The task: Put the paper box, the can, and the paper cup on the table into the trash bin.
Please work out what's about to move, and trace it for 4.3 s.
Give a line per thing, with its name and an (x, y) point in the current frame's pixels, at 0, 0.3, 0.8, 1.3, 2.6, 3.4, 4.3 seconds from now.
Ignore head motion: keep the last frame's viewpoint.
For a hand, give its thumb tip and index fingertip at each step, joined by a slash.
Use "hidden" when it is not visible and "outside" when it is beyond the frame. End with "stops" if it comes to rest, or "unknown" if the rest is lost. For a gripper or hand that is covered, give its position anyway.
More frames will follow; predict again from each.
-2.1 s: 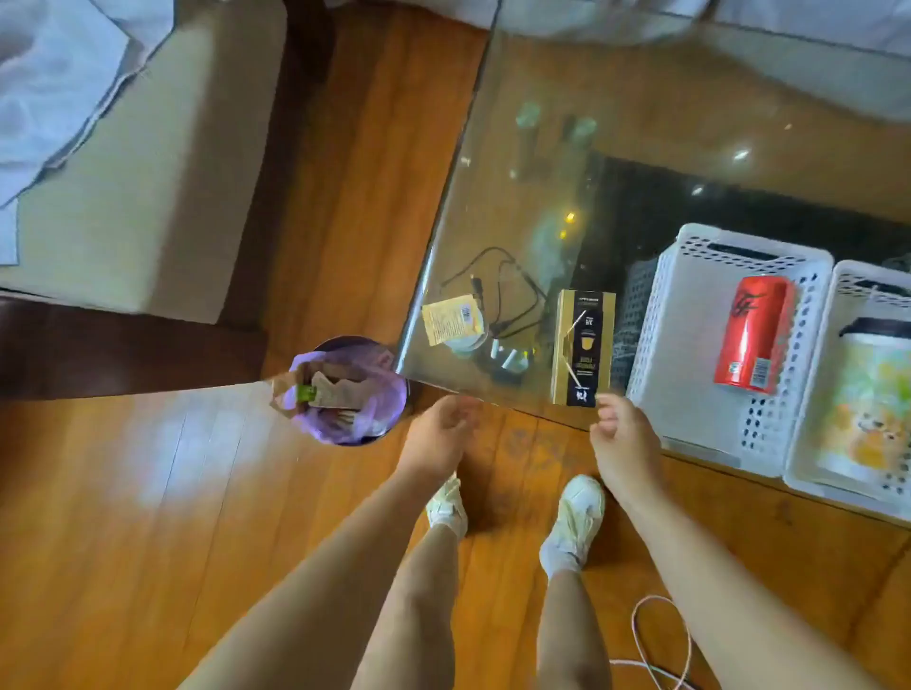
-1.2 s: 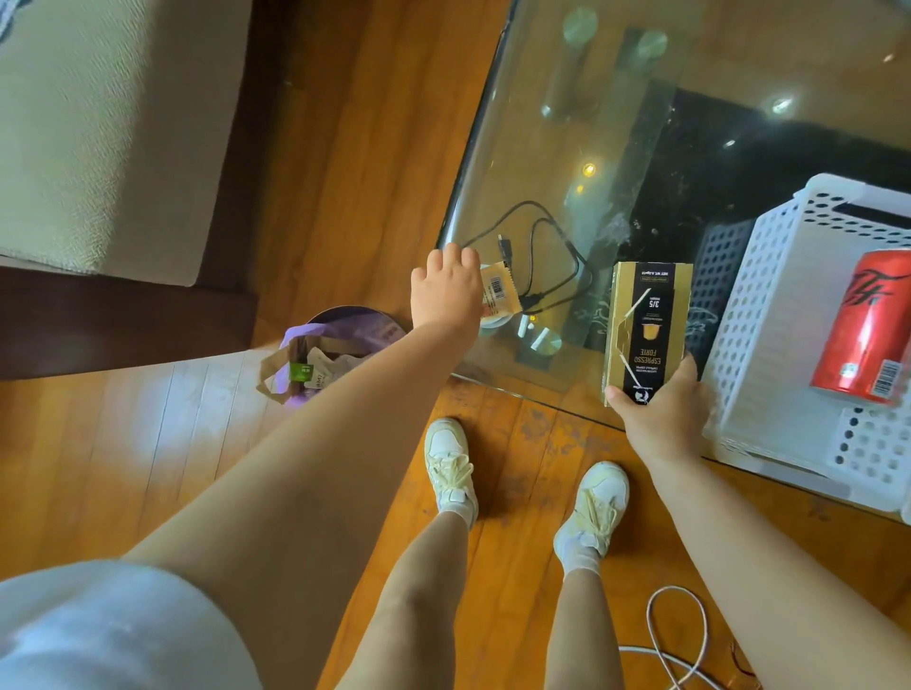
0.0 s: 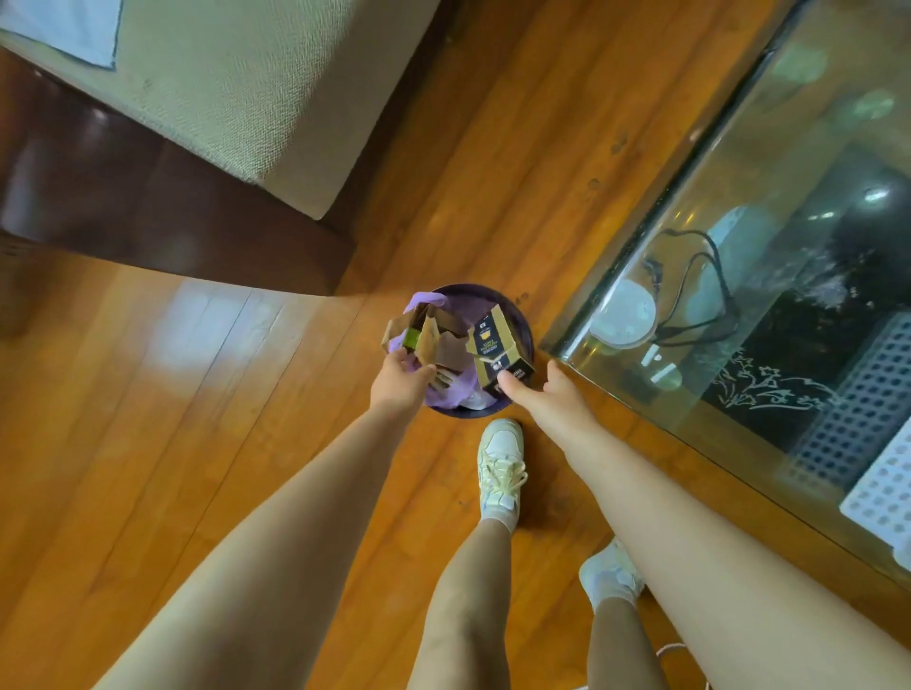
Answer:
small tan paper packet: (427, 339) (448, 337) hidden hidden hidden hidden hidden
red soda can: outside outside outside outside outside (390, 415) (429, 357)
patterned paper cup with black lid: outside outside outside outside outside (505, 343) (476, 336)
left hand: (431, 367)/(410, 351) (444, 376)/(440, 357) (867, 451)/(889, 438) outside outside (425, 436)/(378, 401) (439, 429)/(407, 410)
right hand: (498, 370)/(546, 353) (574, 400)/(570, 379) outside outside outside (470, 401)/(530, 309) (497, 421)/(503, 370)

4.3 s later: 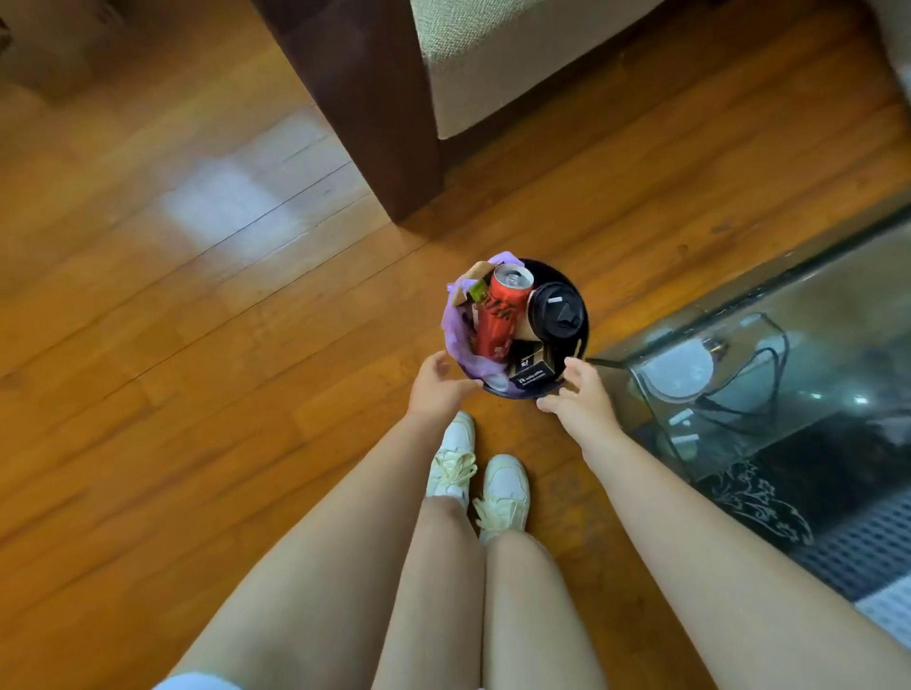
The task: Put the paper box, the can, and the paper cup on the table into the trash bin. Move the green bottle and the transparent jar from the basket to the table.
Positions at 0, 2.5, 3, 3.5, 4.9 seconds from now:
left hand: (479, 384)/(448, 353) outside outside outside outside
right hand: (536, 404)/(560, 360) outside outside outside outside

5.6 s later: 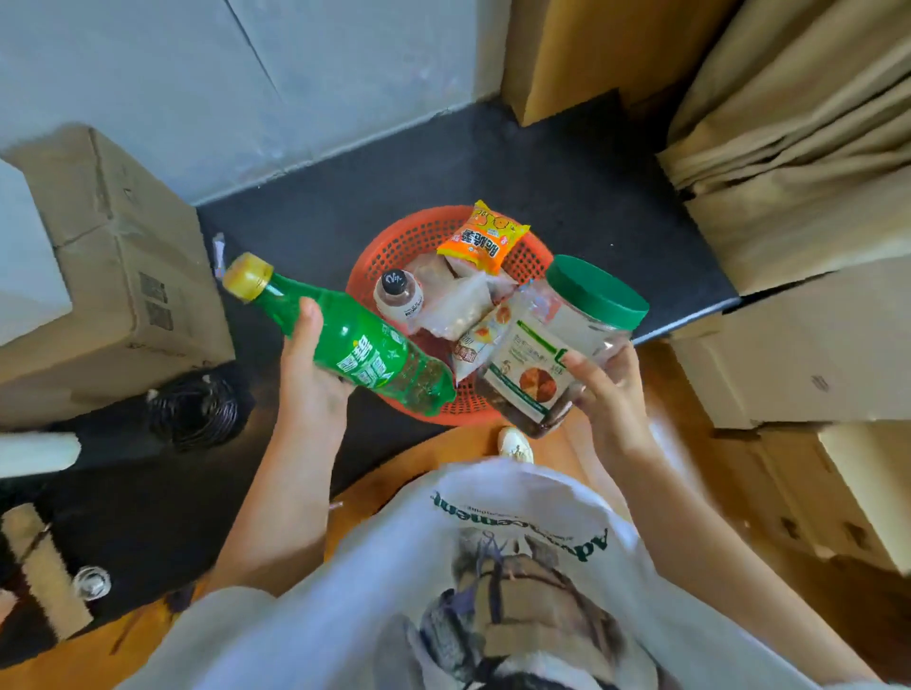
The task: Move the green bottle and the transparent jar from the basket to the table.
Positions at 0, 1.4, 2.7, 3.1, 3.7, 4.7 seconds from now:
green bottle with yellow cap: (346, 339) outside outside outside outside outside
transparent jar with green lid: (558, 346) outside hidden hidden hidden outside
left hand: (311, 299)/(335, 293) outside unknown
right hand: (562, 363)/(581, 335) outside outside unknown

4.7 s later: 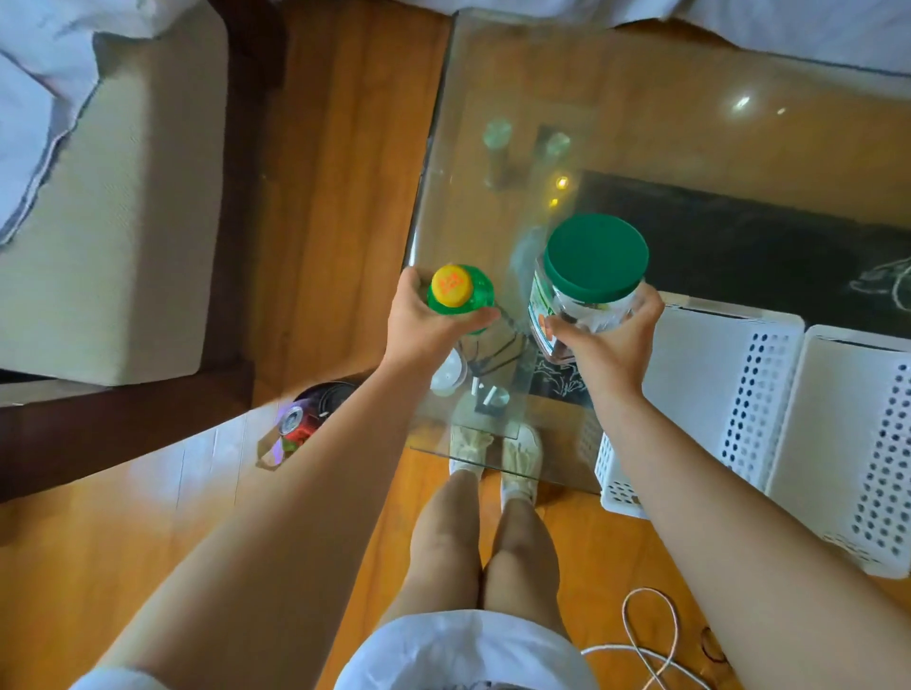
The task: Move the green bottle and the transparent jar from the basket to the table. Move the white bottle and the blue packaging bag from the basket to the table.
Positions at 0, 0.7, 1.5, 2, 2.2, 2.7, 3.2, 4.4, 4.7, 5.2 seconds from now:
transparent jar with green lid: (587, 282) (575, 327) (569, 298) stops
left hand: (497, 317)/(447, 284) (501, 339)/(434, 291) outside outside outside outside outside outside outside outside
right hand: (548, 316)/(630, 280) (548, 377)/(618, 329) (411, 649)/(416, 658) outside outside outside outside outside outside outside

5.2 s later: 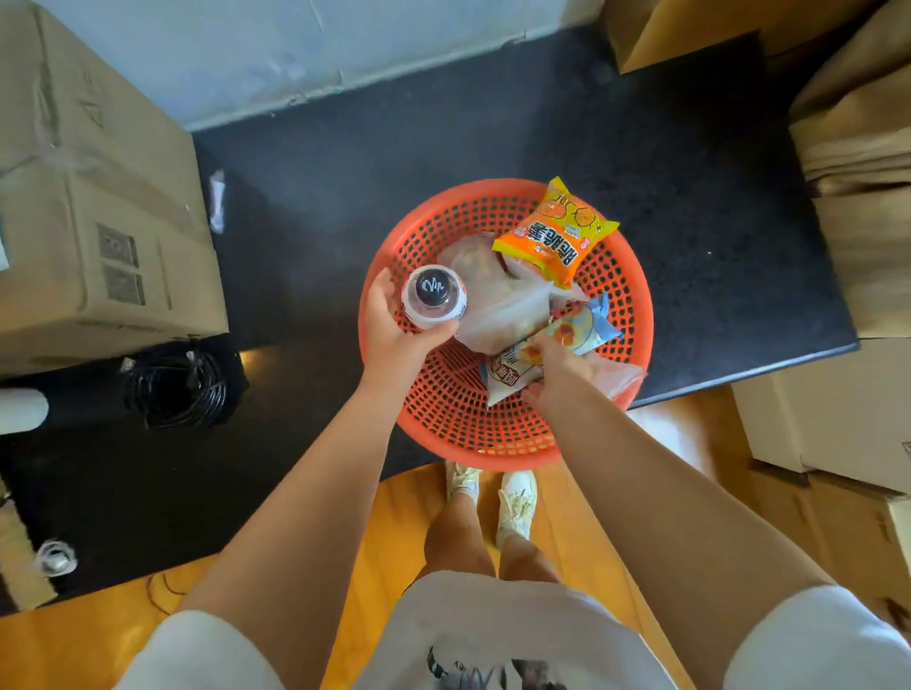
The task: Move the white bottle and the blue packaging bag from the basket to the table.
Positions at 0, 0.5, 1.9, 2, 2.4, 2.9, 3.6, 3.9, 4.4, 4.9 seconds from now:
white bottle with black cap: (434, 299) (433, 285) outside outside outside outside outside outside outside outside
blue snack bag: (548, 349) (551, 350) outside outside outside outside outside outside outside outside
left hand: (454, 326)/(391, 273) (466, 320)/(427, 260) outside outside outside outside unknown
right hand: (521, 340)/(534, 355) (526, 324)/(541, 358) outside outside outside outside outside outside outside outside

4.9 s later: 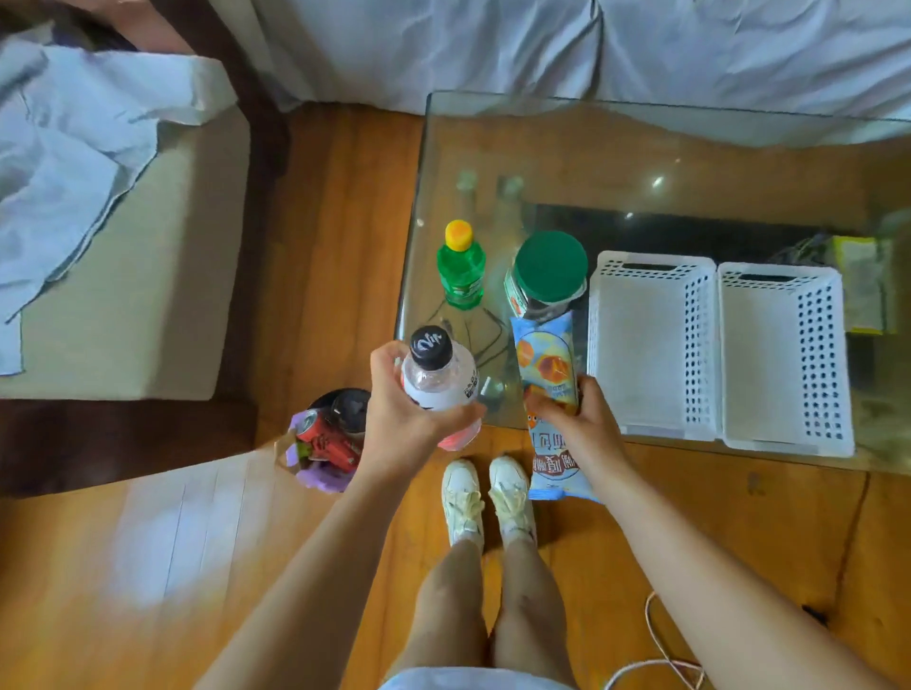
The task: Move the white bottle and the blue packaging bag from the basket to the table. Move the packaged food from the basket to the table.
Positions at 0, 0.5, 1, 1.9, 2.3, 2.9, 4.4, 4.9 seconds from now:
white bottle with black cap: (440, 384) (453, 351) (453, 355) (456, 364) (456, 364) hidden hidden hidden
blue snack bag: (551, 405) (516, 372) (512, 368) (513, 370) (513, 370) hidden hidden hidden
left hand: (481, 412)/(424, 348) (487, 372)/(440, 333) (485, 372)/(440, 338) (427, 437)/(417, 434) outside outside outside outside
right hand: (527, 389)/(549, 382) (501, 365)/(517, 365) (496, 365)/(512, 364) (554, 409)/(549, 393) (456, 530)/(450, 530) outside outside outside

